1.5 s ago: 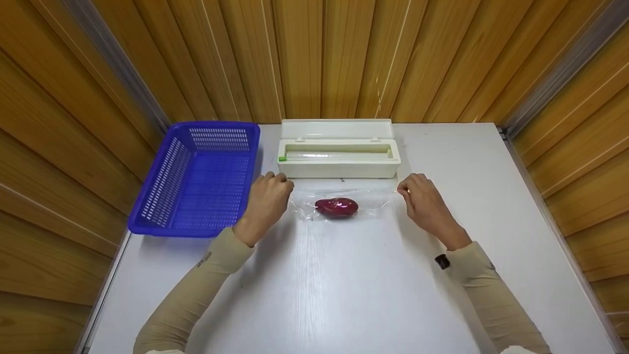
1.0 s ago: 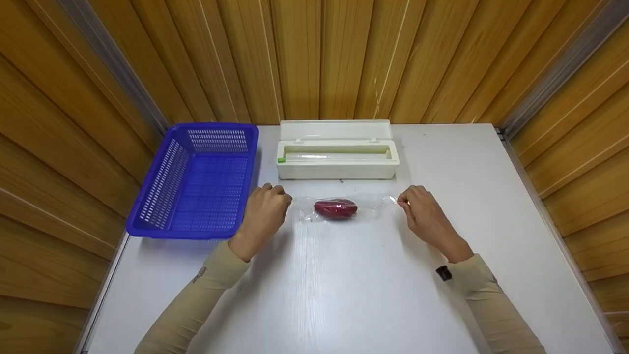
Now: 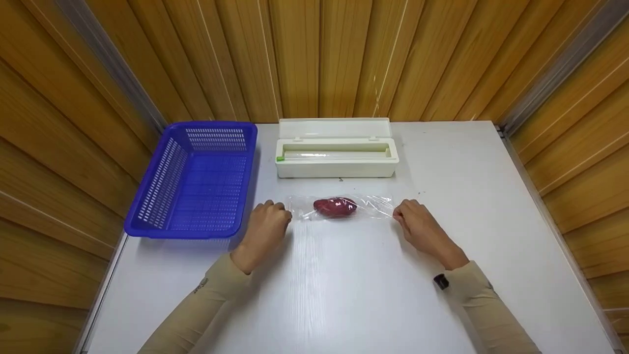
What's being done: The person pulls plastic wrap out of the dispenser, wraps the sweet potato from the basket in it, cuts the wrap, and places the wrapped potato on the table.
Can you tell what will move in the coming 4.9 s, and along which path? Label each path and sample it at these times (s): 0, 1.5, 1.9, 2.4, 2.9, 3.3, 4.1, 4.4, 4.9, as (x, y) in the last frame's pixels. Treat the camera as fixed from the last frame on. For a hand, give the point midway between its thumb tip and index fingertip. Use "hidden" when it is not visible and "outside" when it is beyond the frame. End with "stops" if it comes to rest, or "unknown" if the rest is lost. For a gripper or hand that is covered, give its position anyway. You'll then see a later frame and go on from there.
left hand: (287, 224) (290, 216) (291, 217) (289, 217) (294, 215) (303, 213) (320, 207) (327, 207) (335, 207)
right hand: (400, 220) (393, 211) (393, 212) (396, 210) (396, 203) (386, 201) (369, 205) (365, 205) (358, 207)

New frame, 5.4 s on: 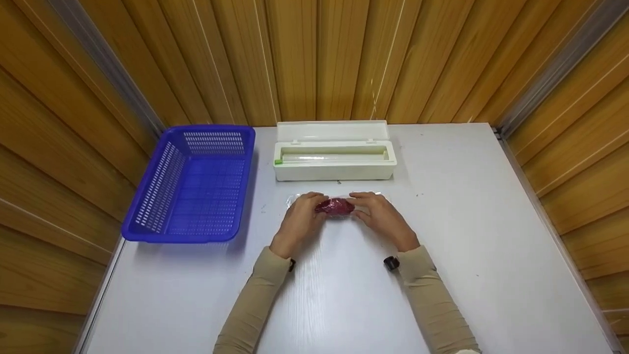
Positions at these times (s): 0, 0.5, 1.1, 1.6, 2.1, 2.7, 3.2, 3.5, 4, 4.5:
left hand: (331, 208) (327, 208) (326, 208) (321, 212) (319, 216) (319, 213) (321, 208) (322, 203) stops

